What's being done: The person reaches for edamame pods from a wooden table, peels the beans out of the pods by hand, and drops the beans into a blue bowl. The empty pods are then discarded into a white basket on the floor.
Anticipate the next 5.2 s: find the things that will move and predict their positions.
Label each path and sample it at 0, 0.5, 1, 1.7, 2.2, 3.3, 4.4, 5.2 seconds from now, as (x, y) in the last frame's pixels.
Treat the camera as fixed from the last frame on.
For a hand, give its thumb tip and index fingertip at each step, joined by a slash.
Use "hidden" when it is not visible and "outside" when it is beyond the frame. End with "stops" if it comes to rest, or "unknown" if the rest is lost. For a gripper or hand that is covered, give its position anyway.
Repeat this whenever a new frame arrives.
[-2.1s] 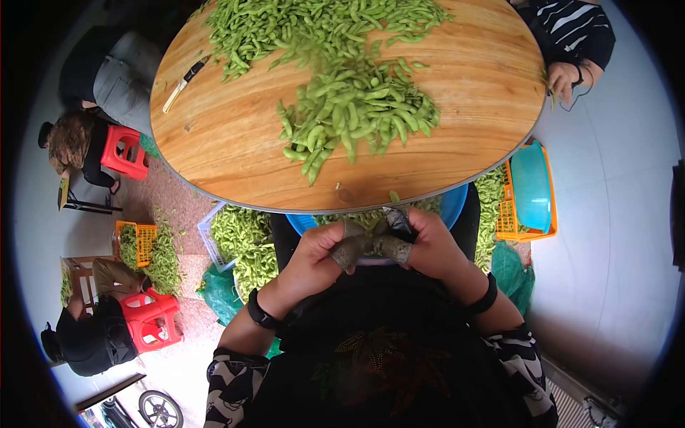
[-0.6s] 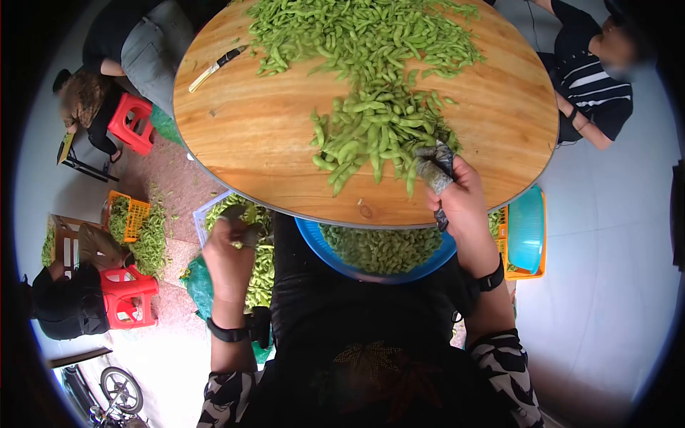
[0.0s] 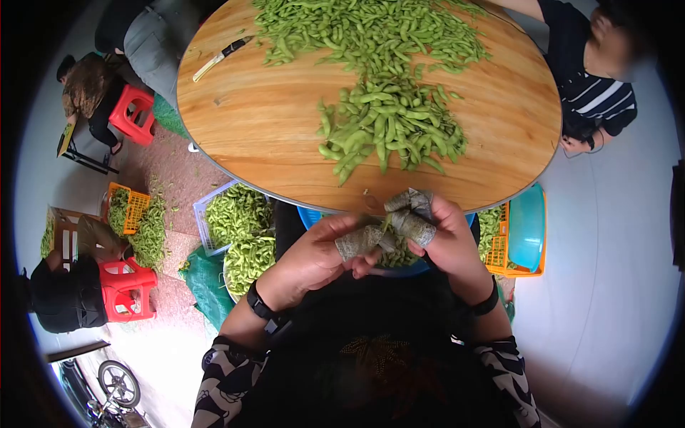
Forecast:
small black-handled knife: (413, 209) (403, 226) (410, 231) (428, 233) (418, 238) (448, 174) (412, 231) (410, 235)
green edamame pod: (385, 225) (381, 215) (390, 230) (402, 232) (389, 232) hidden hidden hidden
green edamame pod: hidden hidden hidden hidden hidden (348, 217) (391, 213) (394, 230)
left hand: (370, 244)/(383, 239) (374, 238)/(379, 224) (383, 256)/(391, 238) (390, 241)/(393, 250) (374, 247)/(379, 239) (346, 240)/(356, 219) (383, 229)/(389, 220) (385, 243)/(391, 243)
right hand: (401, 219)/(392, 206) (399, 250)/(390, 233) (408, 245)/(391, 238) (415, 246)/(404, 236) (418, 251)/(422, 229) (439, 184)/(450, 169) (410, 248)/(402, 218) (410, 247)/(394, 235)

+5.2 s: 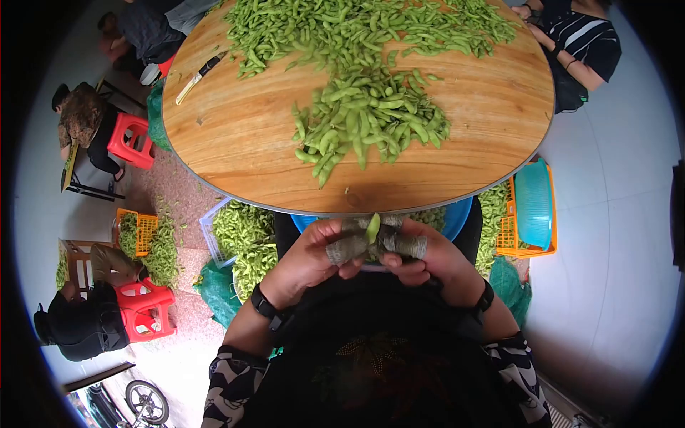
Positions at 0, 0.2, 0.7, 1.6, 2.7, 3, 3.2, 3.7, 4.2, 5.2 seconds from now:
small black-handled knife: (390, 231) (390, 228) (405, 226) (405, 237) (414, 201) (408, 221) (391, 221) (398, 228) (389, 235) (408, 228)
green edamame pod: (372, 228) (375, 222) (378, 217) (379, 240) hidden hidden hidden hidden hidden hidden
green edamame pod: hidden hidden hidden hidden (377, 177) (351, 197) (359, 209) (374, 222) (368, 238) (382, 238)
left hand: (365, 243)/(372, 241) (365, 237)/(365, 226) (362, 228)/(369, 221) (369, 249)/(373, 251) (348, 237)/(354, 219) (359, 217)/(369, 203) (363, 229)/(370, 221) (347, 243)/(365, 226) (356, 252)/(367, 257) (376, 255)/(384, 260)
right hand: (391, 244)/(374, 233) (384, 236)/(375, 230) (395, 239)/(392, 227) (388, 257)/(397, 241) (396, 200)/(403, 185) (391, 230)/(393, 201) (388, 235)/(377, 201) (398, 239)/(381, 208) (392, 243)/(375, 247) (394, 243)/(396, 224)

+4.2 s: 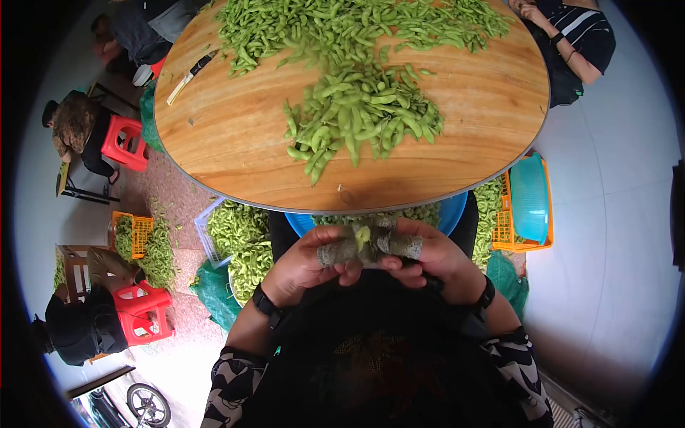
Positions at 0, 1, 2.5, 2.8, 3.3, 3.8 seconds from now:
small black-handled knife: (383, 232) (402, 224) (435, 124) (456, 158) (415, 182) (409, 214)
green edamame pod: (362, 235) (376, 236) hidden hidden hidden hidden
green edamame pod: hidden hidden hidden hidden (400, 156) (374, 199)
left hand: (350, 250)/(360, 254) (371, 252)/(379, 258) (228, 238)/(205, 221) (327, 243)/(331, 230) (364, 225)/(373, 217) (366, 221)/(376, 214)
right hand: (386, 241)/(369, 245) (388, 240)/(390, 220) (426, 132)/(438, 121) (433, 155)/(440, 145) (407, 184)/(406, 167) (400, 226)/(392, 203)

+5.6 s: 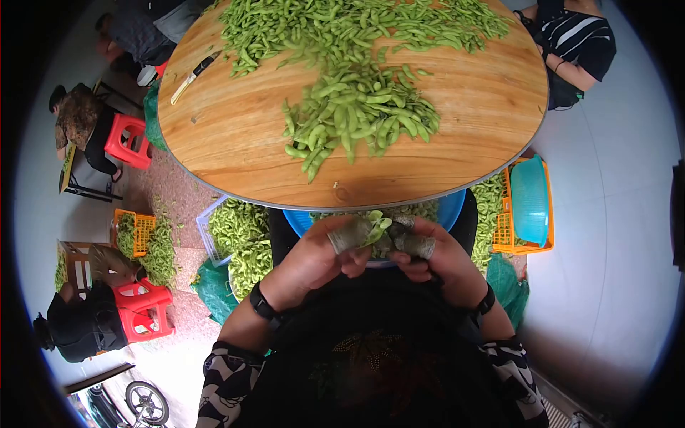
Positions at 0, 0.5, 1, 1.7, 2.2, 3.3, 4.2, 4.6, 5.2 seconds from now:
small black-handled knife: (398, 231) (399, 227) (391, 215) (417, 115) (429, 193) (395, 213) (390, 218) (387, 217) (392, 220)
green edamame pod: (377, 227) (357, 216) (374, 227) (208, 216) hidden hidden hidden hidden hidden
green edamame pod: hidden hidden hidden hidden (397, 183) (376, 206) (370, 211) (369, 223) (358, 217)
left hand: (361, 225)/(368, 239) (339, 238)/(339, 238) (375, 256)/(389, 251) (214, 225)/(207, 230) (364, 206)/(363, 195) (363, 228)/(366, 219) (356, 227)/(363, 223) (354, 244)/(361, 235) (344, 231)/(340, 230)
right hand: (403, 238)/(388, 234) (395, 231)/(397, 216) (383, 232)/(378, 230) (410, 122)/(421, 109) (407, 193)/(412, 169) (390, 227)/(376, 196) (391, 232)/(376, 215) (384, 239)/(387, 214) (398, 232)/(396, 206)

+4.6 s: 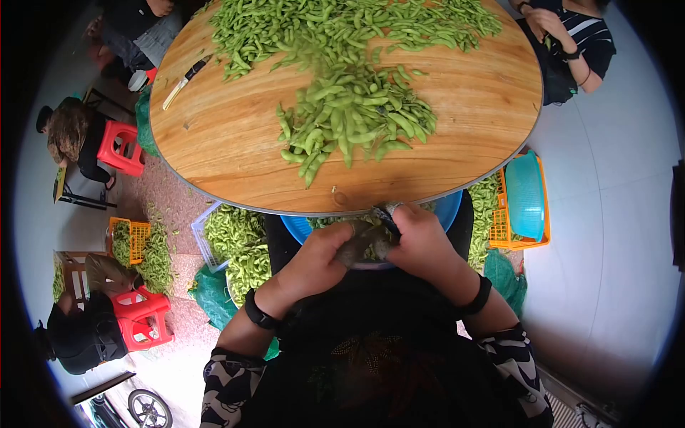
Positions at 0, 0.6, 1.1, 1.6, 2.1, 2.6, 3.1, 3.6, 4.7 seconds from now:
small black-handled knife: (386, 220) (393, 223) (389, 212) (390, 148) (401, 198) (382, 217) (375, 226) (396, 221) (381, 220)
green edamame pod: (369, 227) (359, 221) (360, 223) (221, 214) hidden hidden hidden hidden hidden
green edamame pod: hidden hidden hidden hidden (365, 213) (358, 211) (356, 230) (369, 230) (353, 246)
left hand: (355, 249)/(361, 239) (344, 236)/(340, 235) (365, 254)/(369, 251) (207, 228)/(203, 235) (346, 231)/(360, 228) (348, 232)/(350, 221) (352, 241)/(353, 235) (356, 252)/(357, 256) (369, 256)/(370, 254)
right hand: (385, 242)/(386, 217) (399, 235)/(396, 210) (374, 233)/(370, 232) (390, 159)/(395, 141) (383, 207)/(374, 192) (380, 239)/(361, 214) (370, 238)/(354, 227) (378, 237)/(377, 216) (367, 236)/(366, 238)

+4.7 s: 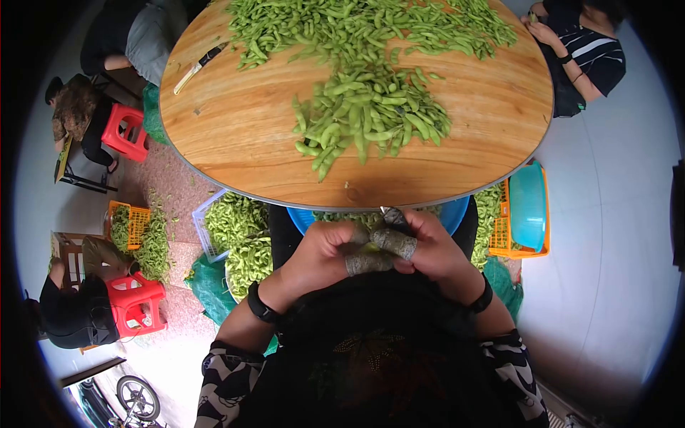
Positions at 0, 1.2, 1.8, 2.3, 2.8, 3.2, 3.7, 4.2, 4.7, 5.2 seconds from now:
small black-handled knife: (395, 218) (394, 225) (394, 231) (405, 179) (417, 139) (401, 180) (399, 193) (397, 206) (388, 223) (396, 228)
green edamame pod: (366, 242) (376, 240) (378, 271) (259, 225) hidden hidden hidden hidden hidden hidden
green edamame pod: hidden hidden hidden hidden hidden (332, 149) (372, 183) (375, 200) (372, 221) (376, 221)
left hand: (383, 253)/(383, 251) (367, 242)/(366, 241) (360, 253)/(367, 246) (247, 221)/(245, 221) (324, 204)/(324, 191) (353, 158)/(357, 152) (353, 216)/(374, 200) (355, 221)/(369, 206) (370, 237)/(378, 228) (361, 237)/(356, 231)
right hand: (381, 233)/(379, 235) (388, 240)/(395, 222) (377, 244)/(379, 224) (391, 186)/(398, 167) (406, 148)/(408, 128) (388, 187)/(387, 167) (396, 218)/(379, 179) (391, 227)/(372, 194) (388, 234)/(374, 227) (399, 245)/(386, 237)

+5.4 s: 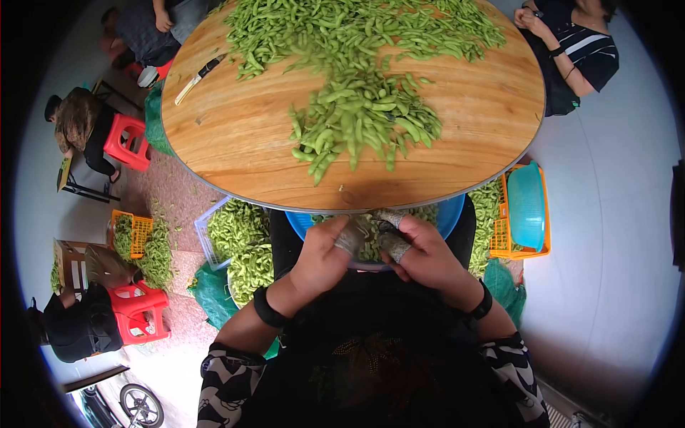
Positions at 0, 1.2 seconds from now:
small black-handled knife: (390, 229) (402, 218)
left hand: (363, 234)/(360, 235) (350, 234)/(356, 212)
right hand: (391, 246)/(378, 237) (387, 233)/(385, 218)

